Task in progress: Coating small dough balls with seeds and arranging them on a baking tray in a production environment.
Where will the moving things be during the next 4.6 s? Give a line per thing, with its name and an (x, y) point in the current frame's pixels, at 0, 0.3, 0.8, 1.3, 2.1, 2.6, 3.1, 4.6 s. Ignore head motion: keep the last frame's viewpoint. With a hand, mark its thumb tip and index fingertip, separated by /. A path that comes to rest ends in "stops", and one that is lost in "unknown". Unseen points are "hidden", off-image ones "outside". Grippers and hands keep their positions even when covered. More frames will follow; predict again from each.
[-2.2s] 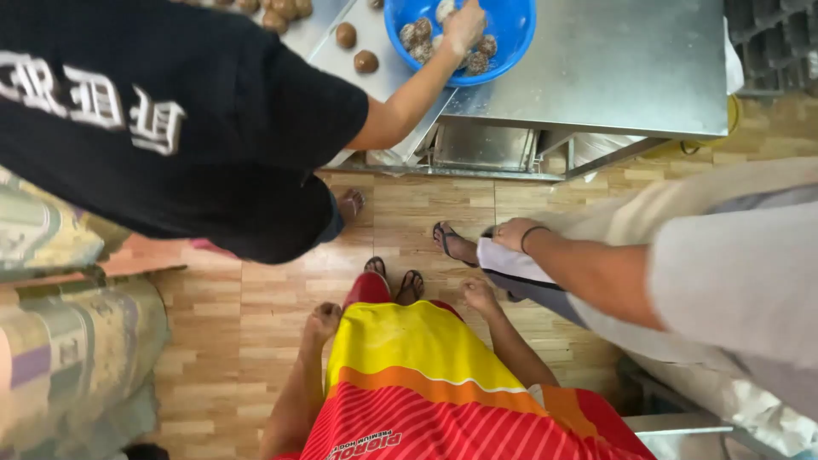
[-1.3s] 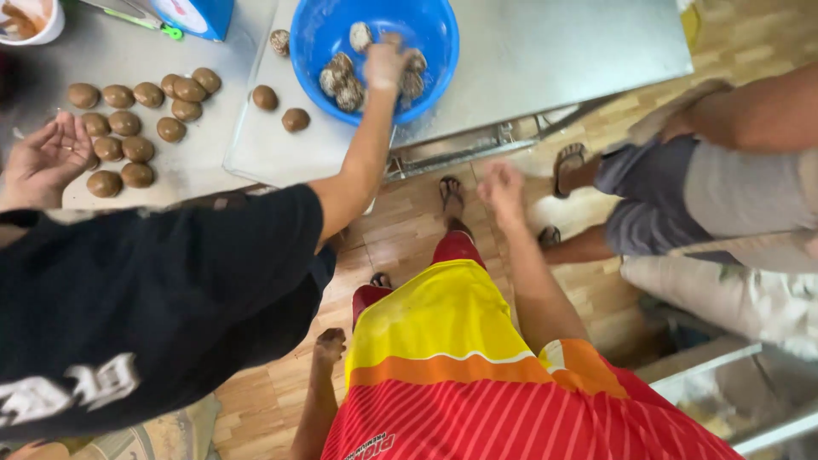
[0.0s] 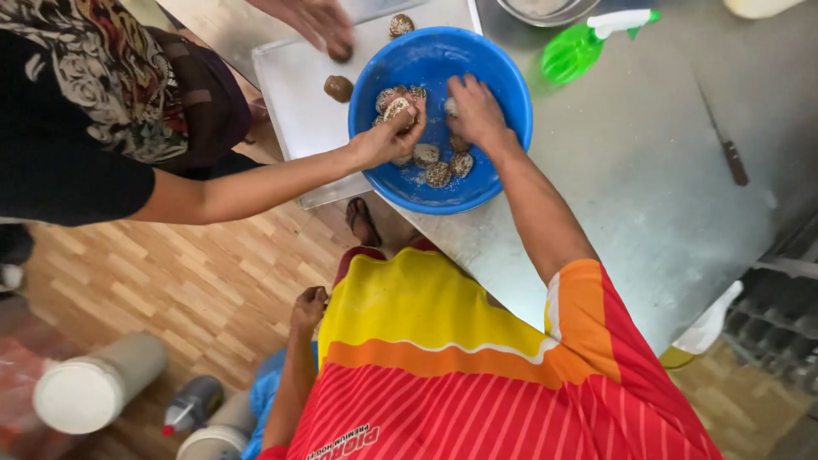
seed-coated dough ball: (452, 107) (469, 101) (485, 122) (503, 131) (474, 109) (458, 97) stops
seed-coated dough ball: (461, 164) (461, 164) (461, 164) (461, 164) (461, 164) (461, 164) (458, 163) (441, 144)
lightly seeded brown dough ball: (459, 143) (459, 143) (459, 143) (459, 143) (463, 138) (466, 135) (459, 123) (459, 123)
left hand: (322, 289)/(326, 291) (306, 268)/(313, 270) (307, 257)/(313, 260) (303, 253)/(310, 254) (310, 255)/(312, 256) stops
right hand: (452, 121)/(450, 96) (462, 99)/(454, 82) (482, 125)/(489, 81) (510, 98)/(498, 116) (452, 136)/(457, 124) (459, 137)/(466, 139) (455, 179)/(454, 161) (451, 150)/(433, 119)

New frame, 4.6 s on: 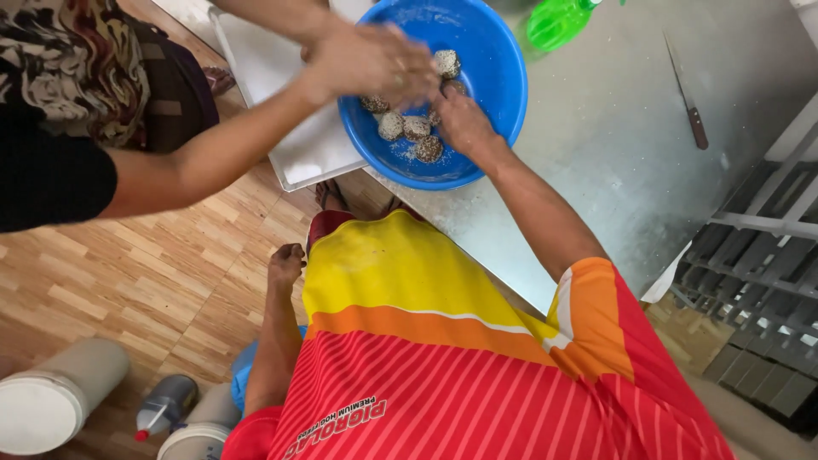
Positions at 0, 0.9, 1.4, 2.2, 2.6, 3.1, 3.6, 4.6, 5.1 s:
seed-coated dough ball: (437, 118) (458, 115) (469, 114) stops
seed-coated dough ball: (428, 149) (428, 149) (440, 141) (436, 151) (410, 152) (458, 127) hidden hidden hidden
left hand: (295, 246)/(302, 247) (297, 239)/(302, 243) (295, 242)/(300, 244) (299, 241)/(303, 243) (303, 238)/(307, 240) (341, 193)/(356, 186) (522, 166)/(542, 120) (511, 111)/(531, 73) (491, 131)/(514, 92)
right hand: (446, 124)/(427, 91) (464, 108)/(470, 101) (434, 150)/(441, 134) (427, 169)/(436, 146) (404, 164)/(408, 149) (477, 94)/(449, 106) (509, 121)/(484, 93) (473, 101)/(460, 82) (491, 101)/(487, 67)

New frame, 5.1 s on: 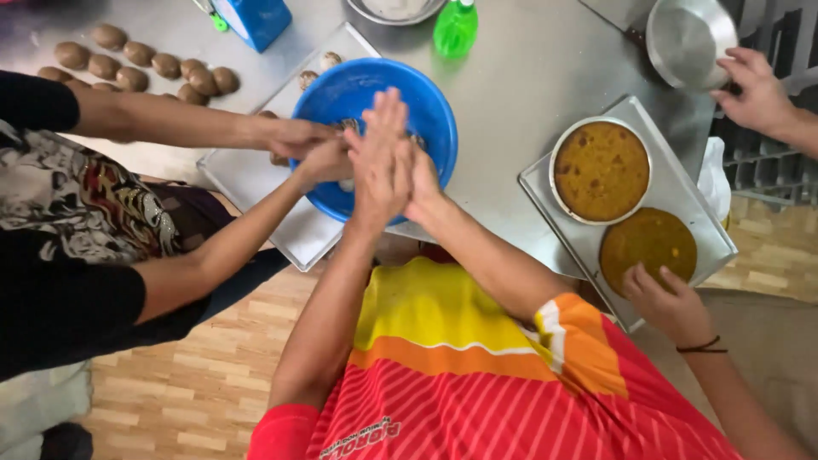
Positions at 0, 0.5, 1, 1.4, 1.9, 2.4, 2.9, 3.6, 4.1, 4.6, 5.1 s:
seed-coated dough ball: hidden hidden hidden hidden hidden (417, 137) (405, 153) (384, 100) (341, 13) (345, 55) (345, 55)
left hand: (393, 144)/(394, 107) (390, 143)/(393, 99) (375, 131)/(374, 91) (400, 134)/(406, 85) (422, 135)/(437, 101) (332, 125)/(342, 89) (359, 122)/(382, 92) (354, 232)/(363, 226) (377, 230)/(366, 211) (369, 234)/(357, 209) (382, 232)/(387, 217)
right hand: (396, 121)/(380, 99) (389, 123)/(367, 115) (418, 125)/(383, 105) (434, 119)/(412, 90) (436, 92)/(406, 71) (447, 92)/(396, 82) (442, 117)/(402, 111) (392, 71)/(366, 80) (336, 30)/(329, 5) (334, 2)/outside (404, 147)/(395, 118)

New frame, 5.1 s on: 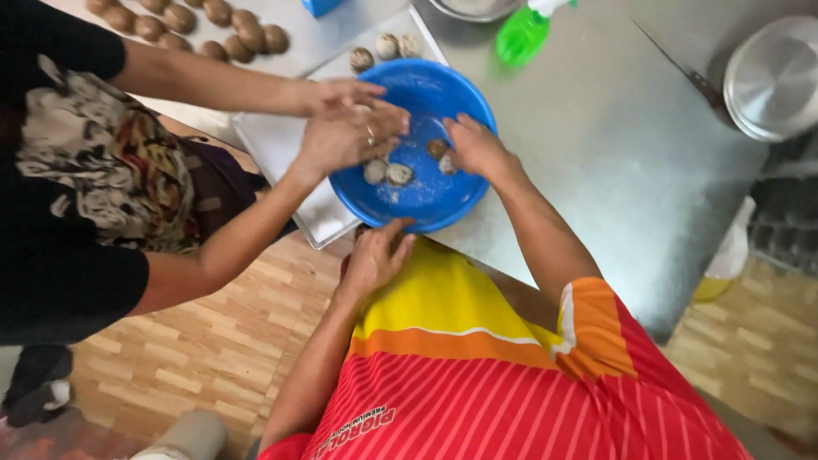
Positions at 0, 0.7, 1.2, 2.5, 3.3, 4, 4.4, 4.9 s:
seed-coated dough ball: (399, 174) (391, 180) (437, 206) (417, 193) (410, 168) (394, 201) (399, 199) (399, 196)
left hand: (409, 237)/(417, 223) (419, 250)/(425, 231) (422, 173)/(441, 155) (384, 229)/(386, 218) stops
right hand: (447, 152)/(444, 119) (391, 194)/(388, 165) (427, 212)/(428, 156) (416, 205)/(411, 180) (421, 180)/(422, 172) (395, 209)/(394, 194) (407, 206)/(396, 192) (406, 218)/(407, 191)

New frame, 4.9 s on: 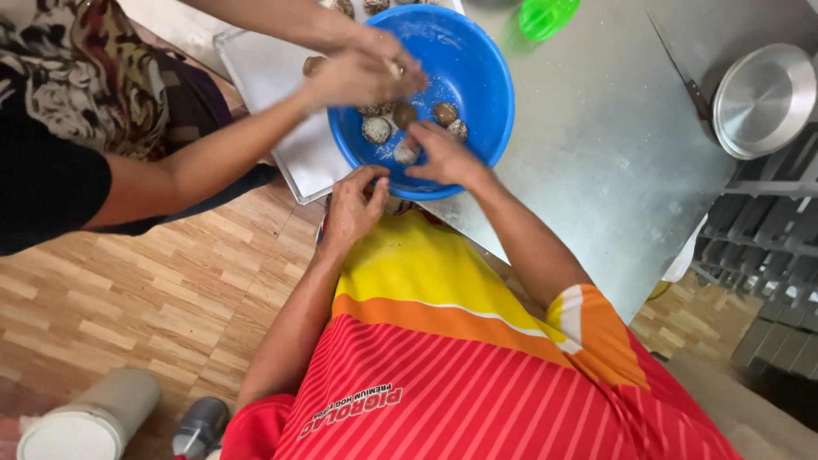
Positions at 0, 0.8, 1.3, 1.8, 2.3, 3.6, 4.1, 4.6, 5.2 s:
seed-coated dough ball: (406, 152) (412, 161) (448, 157) (505, 151) hidden hidden (492, 122) (515, 58) outside
left hand: (385, 180)/(390, 173) (384, 177)/(390, 172) (464, 141)/(466, 99) (513, 148)/(530, 103) (533, 181)/(549, 138) (421, 138)/(451, 97) (477, 79)/(497, 17) (497, 160)/(520, 117) (455, 166)/(463, 169)
right hand: (406, 178)/(410, 150) (406, 172)/(397, 160) (472, 117)/(429, 102) (513, 111)/(489, 88) (535, 117)/(513, 101) (518, 111)/(476, 88) (520, 91)/(472, 80) (530, 102)/(484, 70) outside

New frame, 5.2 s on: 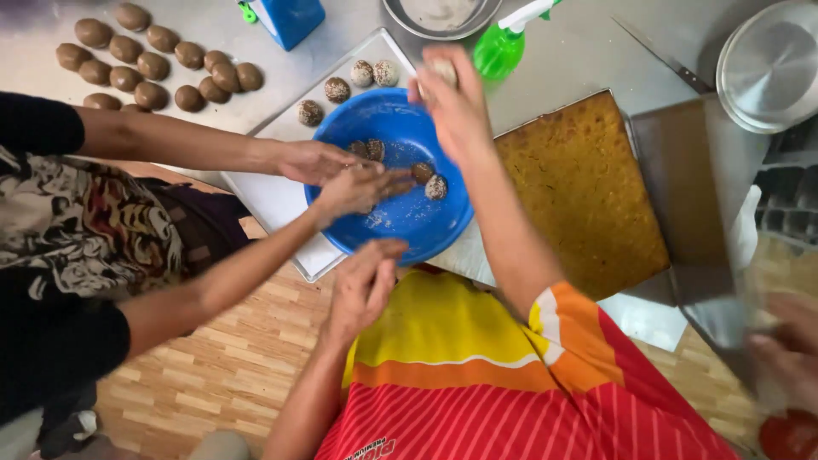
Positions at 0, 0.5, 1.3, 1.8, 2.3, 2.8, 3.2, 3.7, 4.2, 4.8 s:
blue plastic bowl: (390, 176) (390, 176) (390, 176) (404, 186) (155, 158) outside stops
metal baking tray: (300, 172) (300, 172) (300, 172) (317, 167) (335, 160) (359, 157) (322, 163) (311, 159) (302, 158) (243, 158)
seed-coated dough ball: (441, 73) (361, 48) (369, 60) stops
plain brown dough ball: hidden hidden (303, 154) (303, 154) (303, 154) (303, 154) (303, 154) (303, 154) (280, 143) (262, 186)
left hand: (387, 259)/(404, 252) (342, 262)/(364, 258) (316, 264)/(314, 265) (300, 234)/(299, 229) (270, 229)/(272, 220) (294, 216)/(291, 211) (233, 211)/(234, 203) (228, 238)/(234, 234) (220, 236)/(230, 230) (129, 186)/(157, 166)
right hand: (418, 73)/(422, 61) (364, 42)/(357, 28) (435, 224)/(459, 211) (434, 250)/(456, 229) (199, 234)/(268, 193) (383, 226)/(393, 210) (420, 185)/(435, 166) (393, 172)/(399, 150) (247, 150)/(267, 136) (229, 184)/(224, 163)

